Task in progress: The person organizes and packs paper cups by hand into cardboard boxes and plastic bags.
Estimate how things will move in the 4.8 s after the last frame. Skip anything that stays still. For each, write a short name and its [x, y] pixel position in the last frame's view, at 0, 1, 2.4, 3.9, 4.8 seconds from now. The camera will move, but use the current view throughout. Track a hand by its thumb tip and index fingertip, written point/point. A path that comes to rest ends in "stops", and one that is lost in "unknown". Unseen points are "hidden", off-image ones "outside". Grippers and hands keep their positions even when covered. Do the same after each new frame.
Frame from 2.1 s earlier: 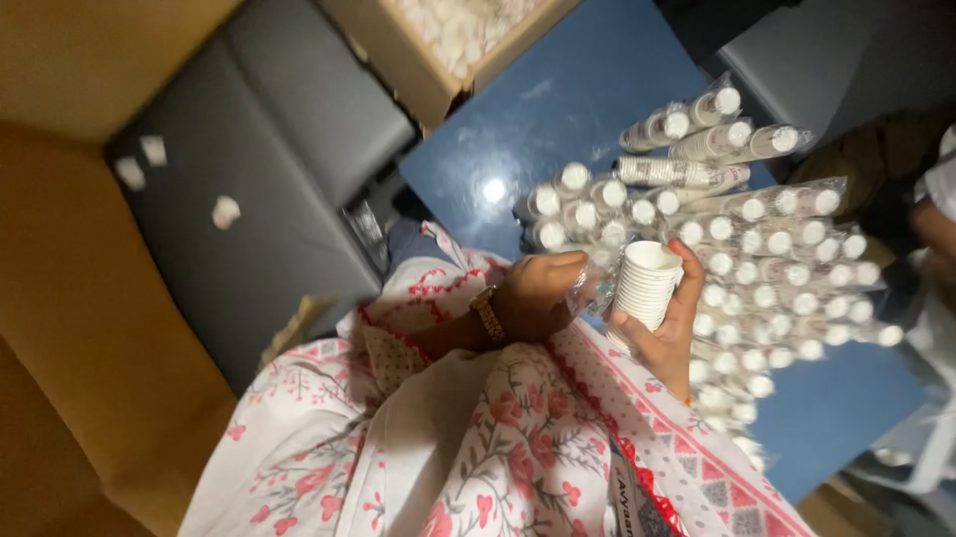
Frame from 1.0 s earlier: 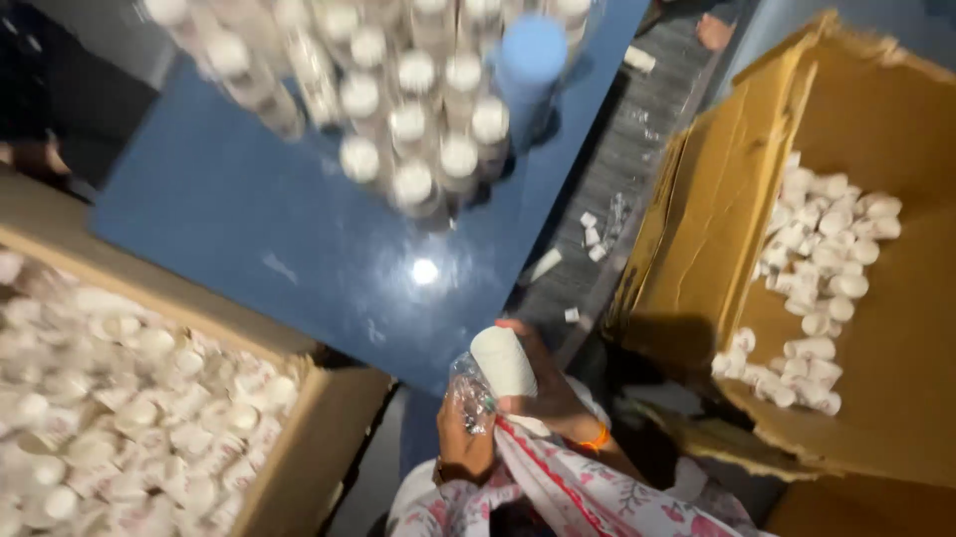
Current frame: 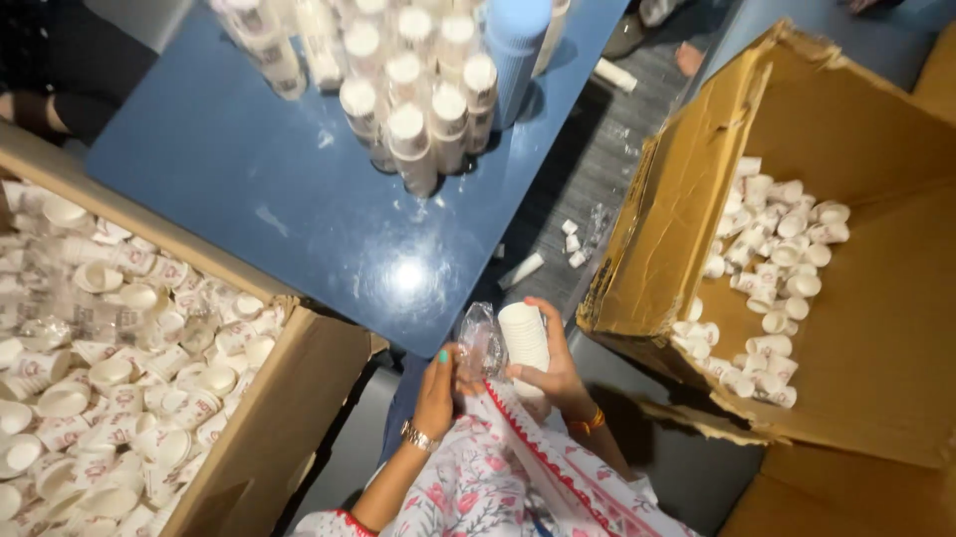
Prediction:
tall stack of white paper cups: [524, 351] outside [642, 383] outside [745, 346]
clear plastic sleeve: [478, 340] [620, 503] [631, 346] outside [727, 336]
torn cardboard box partly filled with cups: [784, 246] [784, 246] [784, 246] [695, 307] [707, 357]
left hand: [448, 354]/[472, 353] outside [521, 390]/[519, 381] [665, 445]/[658, 422] [742, 297]/[738, 290]
right hand: [513, 369]/[528, 301] outside/[686, 482] [618, 377]/[667, 366] outside [718, 365]/[763, 324]

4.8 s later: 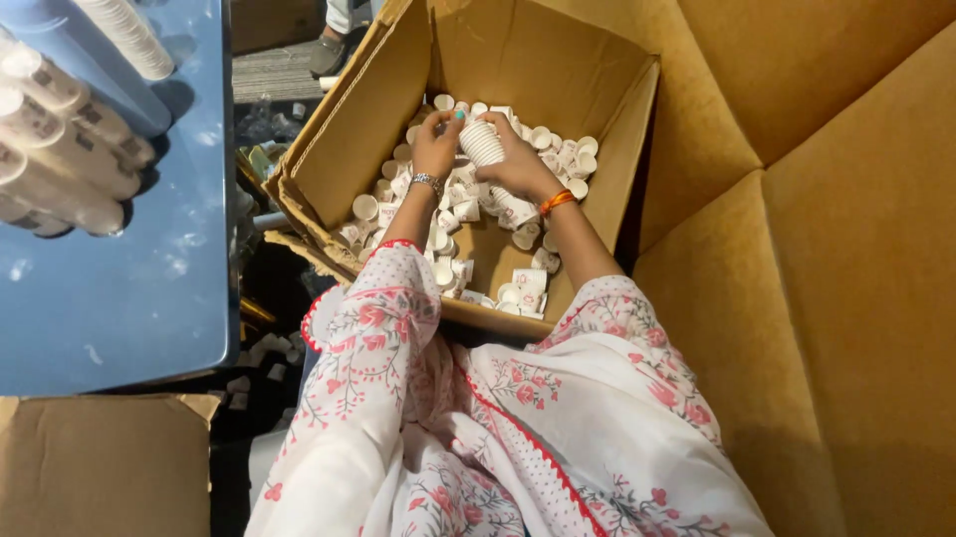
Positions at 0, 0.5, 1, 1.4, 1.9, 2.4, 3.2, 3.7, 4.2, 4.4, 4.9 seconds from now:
tall stack of white paper cups: [482, 146] [507, 145] [506, 142] [539, 119] [512, 113] [488, 108] [480, 120] [489, 144] [484, 142] [478, 133] [481, 145]
clear plastic sleeve: [465, 149] [474, 150] [476, 164] [487, 174] [475, 164] [470, 153] [462, 164] [471, 171] [483, 162] stops
left hand: [459, 117]/[457, 117] [455, 148]/[457, 133] [463, 141]/[476, 152] [482, 175]/[481, 161] [487, 172]/[467, 149] [463, 147]/[464, 137] [448, 136]/[448, 128] [456, 157]/[459, 150] [461, 137]/[470, 153] [458, 138]/[465, 149] [459, 137]/[463, 157]
right hand: [478, 177]/[480, 120] [490, 155]/[507, 100] [488, 142]/[507, 89] [540, 95]/[581, 82] [509, 102]/[559, 79] [476, 116]/[519, 105] [474, 122]/[483, 101] [490, 163]/[487, 142] [509, 142]/[503, 138] [502, 112]/[497, 131] [494, 123]/[494, 141]

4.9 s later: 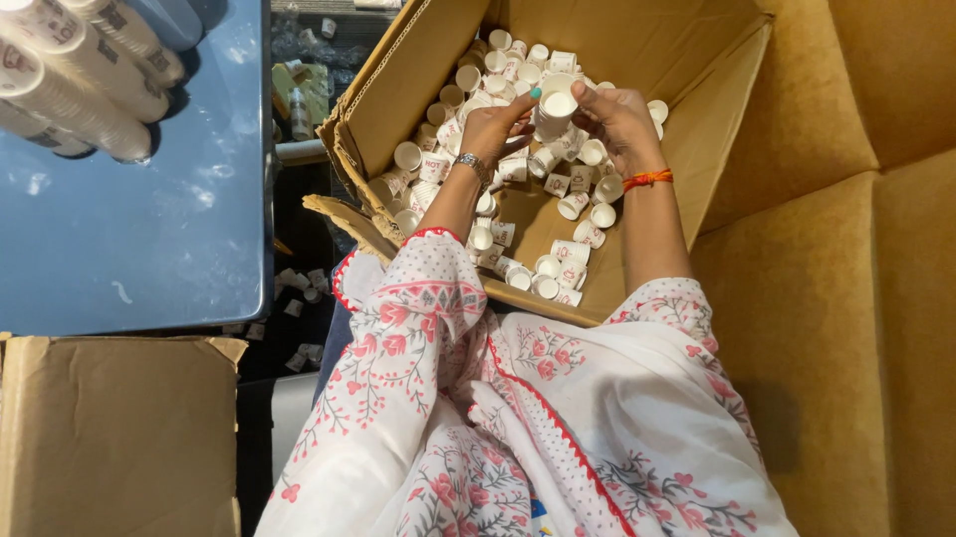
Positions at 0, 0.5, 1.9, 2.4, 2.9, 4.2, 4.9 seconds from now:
tall stack of white paper cups: [556, 107] [559, 114] [550, 115] [550, 112] [547, 116] [544, 139] [535, 144]
clear plastic sleeve: [553, 127] [555, 130] [548, 127] [548, 124] [545, 128] [541, 142] [535, 144]
left hand: [532, 95]/[528, 117] [530, 109]/[530, 115] [529, 96]/[533, 112] [526, 100]/[526, 106] [527, 106]/[525, 102] [534, 132]/[524, 122] [533, 111]/[534, 109]
right hand: [580, 83]/[571, 104] [579, 92]/[576, 103] [577, 86]/[569, 91] [569, 96]/[566, 85] [563, 105]/[566, 91] [566, 117]/[557, 89] [533, 138]/[537, 112]

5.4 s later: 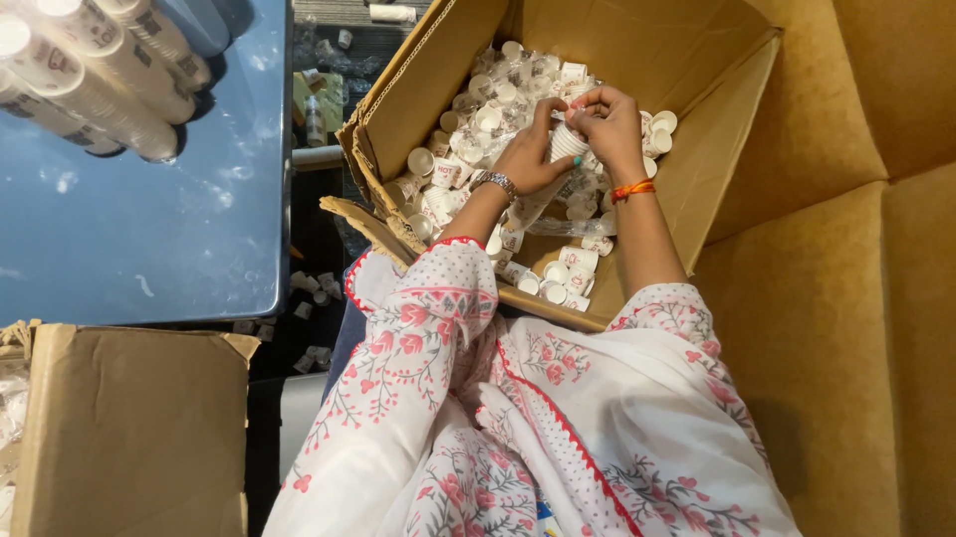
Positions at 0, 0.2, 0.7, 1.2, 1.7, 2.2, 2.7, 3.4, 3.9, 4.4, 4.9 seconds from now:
tall stack of white paper cups: [556, 161] [553, 159] [518, 110] [526, 150] [130, 139] [160, 126] stops
clear plastic sleeve: [556, 161] [553, 159] [528, 124] [533, 153] [129, 135] [154, 123] stops
growing stack of white paper cups: hidden hidden hidden hidden hidden hidden hidden [483, 102] [454, 98] [478, 102] [478, 103]
left hand: [574, 162]/[563, 103] [573, 150]/[562, 110] [491, 68]/[482, 80] [508, 196]/[504, 115] [171, 155]/[106, 160] [405, 110]/[370, 67] [531, 146]/[531, 131] [504, 86]/[500, 102] [467, 74]/[461, 88] [467, 74]/[475, 81] [465, 82]/[482, 82]
right hand: [569, 114]/[574, 107] [574, 113]/[576, 110] [575, 106]/[587, 48] [483, 182]/[494, 126] [492, 190]/[483, 164] [499, 217]/[488, 193] [512, 258]/[506, 254] [558, 124]/[553, 103] [475, 165]/[470, 150] [443, 174]/[452, 143] [462, 174]/[465, 153]

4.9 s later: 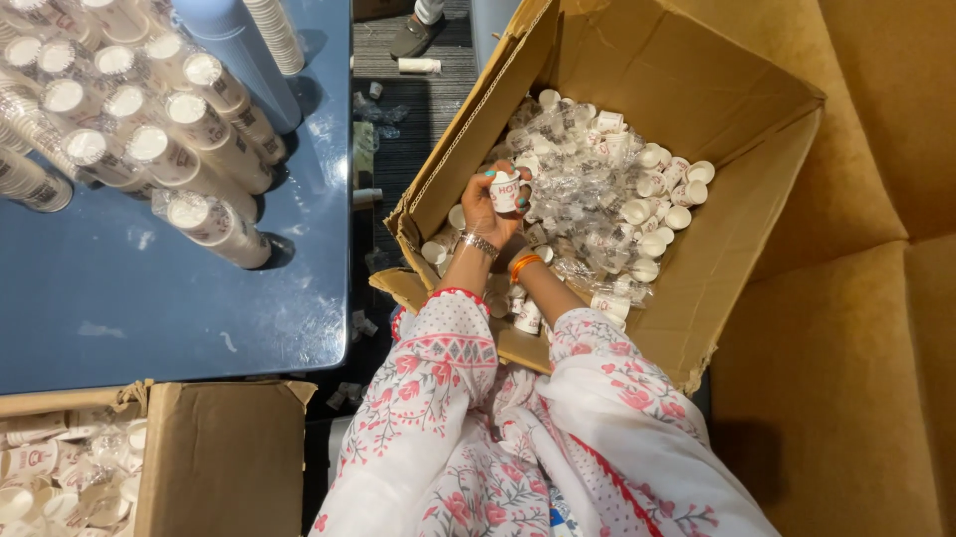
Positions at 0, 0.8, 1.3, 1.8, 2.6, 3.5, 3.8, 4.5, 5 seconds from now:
growing stack of white paper cups: [505, 191] [560, 210] [555, 192] [546, 192] [546, 192] [544, 191] [534, 185] [558, 211] [554, 211]
left hand: [492, 172]/[508, 172] [573, 212]/[573, 190] [554, 198]/[555, 185] [551, 195]/[556, 179] [551, 195]/[556, 178] [548, 191]/[554, 182] [544, 181]/[547, 175] [571, 199]/[573, 195] [565, 202]/[566, 194]
right hand: [485, 244]/[488, 223] [583, 211]/[574, 206] [576, 192]/[576, 156] [563, 194]/[553, 172] [562, 194]/[553, 173] [557, 198]/[550, 175] [557, 202]/[550, 193] [500, 307]/[494, 295] [512, 317]/[499, 295]

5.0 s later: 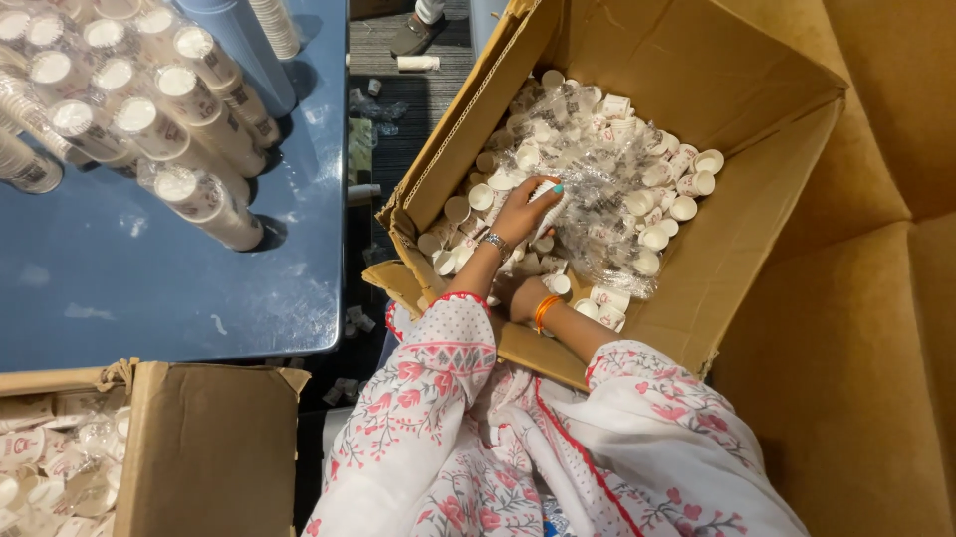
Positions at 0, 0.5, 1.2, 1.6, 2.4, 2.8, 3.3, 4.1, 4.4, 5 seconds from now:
growing stack of white paper cups: [547, 201] [541, 197] [545, 204] [513, 179] [548, 216] [547, 224] [541, 209] [476, 195] [482, 206] [513, 227]
white paper cup with red print: hidden hidden hidden hidden [608, 183] [568, 191] hidden hidden hidden hidden
left hand: [557, 191]/[559, 185] [558, 202]/[555, 167] [558, 220]/[555, 171] [530, 191]/[512, 154] [557, 227]/[552, 182] [556, 239]/[558, 198] [551, 232]/[549, 195] [476, 164]/[469, 164] [478, 175]/[471, 176] [523, 207]/[525, 171]
right hand: [506, 310]/[493, 288] [612, 185]/[617, 173] [594, 164]/[595, 153] [546, 211]/[540, 200] [634, 170]/[625, 159] [586, 193]/[581, 182] [567, 224]/[538, 183] [519, 237]/[516, 235] [520, 268]/[521, 235] [566, 201]/[574, 187]

